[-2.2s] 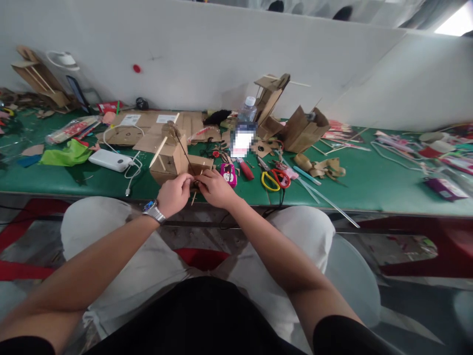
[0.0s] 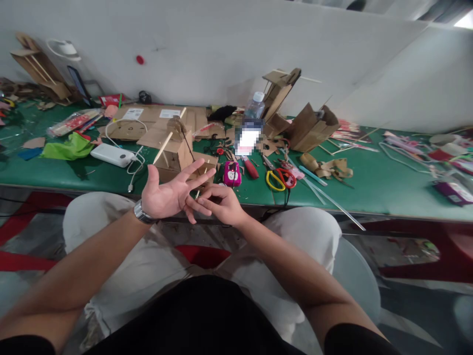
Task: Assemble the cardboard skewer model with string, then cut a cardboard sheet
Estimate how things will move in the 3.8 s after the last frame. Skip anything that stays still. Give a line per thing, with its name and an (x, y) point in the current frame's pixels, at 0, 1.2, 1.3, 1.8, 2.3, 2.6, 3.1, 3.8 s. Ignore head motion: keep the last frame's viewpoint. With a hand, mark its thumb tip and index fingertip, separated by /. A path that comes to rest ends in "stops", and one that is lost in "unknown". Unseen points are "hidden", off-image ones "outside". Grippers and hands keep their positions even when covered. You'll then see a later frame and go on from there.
left hand: (151, 159)/(206, 164) (195, 184)/(200, 182) (195, 184)/(200, 183) (199, 185)/(200, 182) (197, 178)/(197, 178) (196, 177)/(196, 178) (196, 181)/(201, 174) (197, 184)/(202, 170)
right hand: (197, 200)/(201, 206) (206, 183)/(204, 183) (206, 183)/(205, 183) (202, 178)/(203, 178) (203, 175)/(202, 172) (204, 181)/(201, 175) (204, 178)/(199, 171) (210, 169)/(210, 181)

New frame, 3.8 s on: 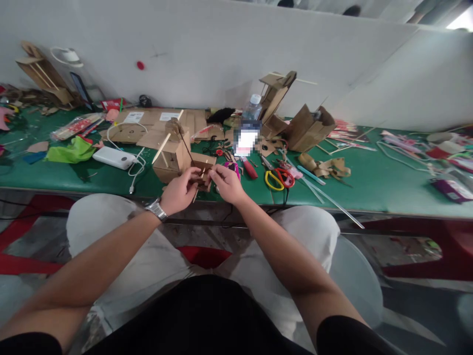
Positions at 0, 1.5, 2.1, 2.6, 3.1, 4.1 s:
left hand: (197, 184)/(201, 171) (200, 187)/(205, 165) (200, 190)/(204, 163) (204, 203)/(216, 178) (207, 205)/(218, 180) (204, 198)/(214, 174)
right hand: (209, 170)/(209, 181) (222, 162)/(222, 169) (209, 178)/(208, 173) (213, 180)/(211, 181) (227, 166)/(226, 166) (208, 193)/(203, 184)

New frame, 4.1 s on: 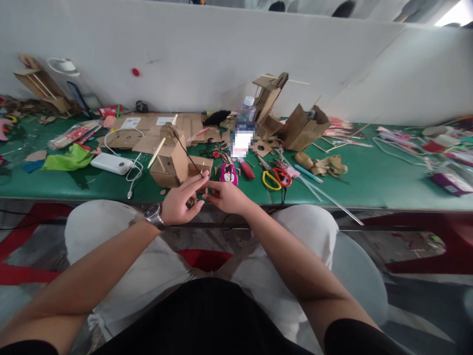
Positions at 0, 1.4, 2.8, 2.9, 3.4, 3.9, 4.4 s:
black string: (192, 163) (200, 183) (198, 187) (197, 187) (193, 183) (192, 172) (189, 163)
left hand: (201, 200)/(209, 176) (200, 193)/(199, 172) (196, 190)/(198, 186) (197, 190)/(199, 185) (194, 193)/(198, 182) (196, 194)/(199, 178) (190, 195)/(198, 190)
right hand: (205, 196)/(200, 186) (218, 180)/(214, 181) (210, 190)/(206, 191) (211, 188)/(207, 189) (205, 195)/(202, 182) (207, 190)/(201, 185) (206, 186)/(199, 183)

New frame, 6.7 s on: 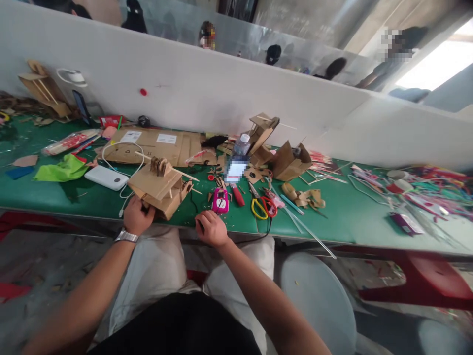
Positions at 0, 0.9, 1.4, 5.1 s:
cardboard model with skewers: (160, 189) hidden hidden (166, 180)
right hand: (197, 222)/(195, 221) (198, 214)/(195, 211) (197, 217)/(194, 215) (220, 255)/(220, 254)

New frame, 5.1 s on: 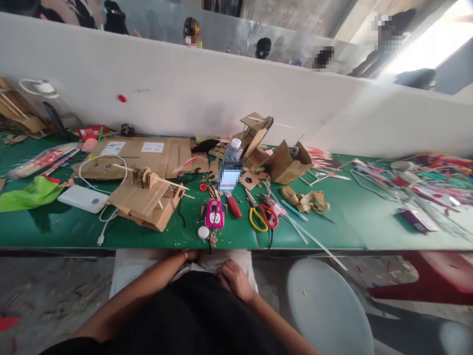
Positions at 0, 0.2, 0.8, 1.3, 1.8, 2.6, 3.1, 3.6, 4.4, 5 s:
cardboard model with skewers: (149, 199) (149, 199) (149, 199) (149, 199) (149, 199) (142, 203) (120, 220) (119, 216) (136, 211) (150, 204)
black string: (181, 213) (181, 213) (181, 213) (181, 213) (181, 213) (181, 213) (153, 207) (155, 205) (165, 206) (177, 204)
black power cord: (212, 247) (212, 247) (211, 248) (233, 261) (245, 260) (264, 259) stops
right hand: (216, 279)/(217, 276) (217, 272)/(213, 275) (210, 261)/(209, 258) (247, 256)/(241, 255) unknown

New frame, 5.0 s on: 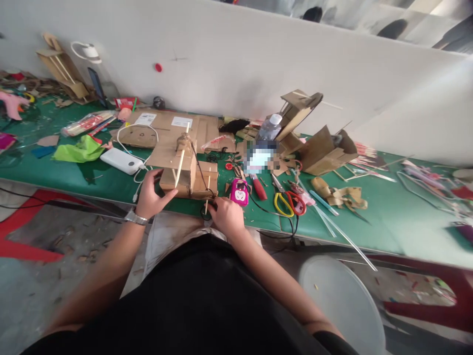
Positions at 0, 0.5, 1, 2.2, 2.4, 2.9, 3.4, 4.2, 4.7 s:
left hand: (176, 191)/(163, 170) (178, 189)/(167, 174) (181, 202)/(177, 206) (206, 196)/(206, 187) (206, 196)/(206, 188) (206, 196)/(206, 188) (208, 195)/(204, 189) (204, 198)/(203, 195) (204, 203)/(205, 200)
right hand: (208, 205)/(214, 207) (209, 199)/(212, 205) (215, 202)/(215, 207) (216, 201)/(213, 190) (214, 201)/(215, 187) (214, 199)/(211, 187) (214, 200)/(211, 187) (212, 201)/(205, 189) (209, 204)/(207, 191)

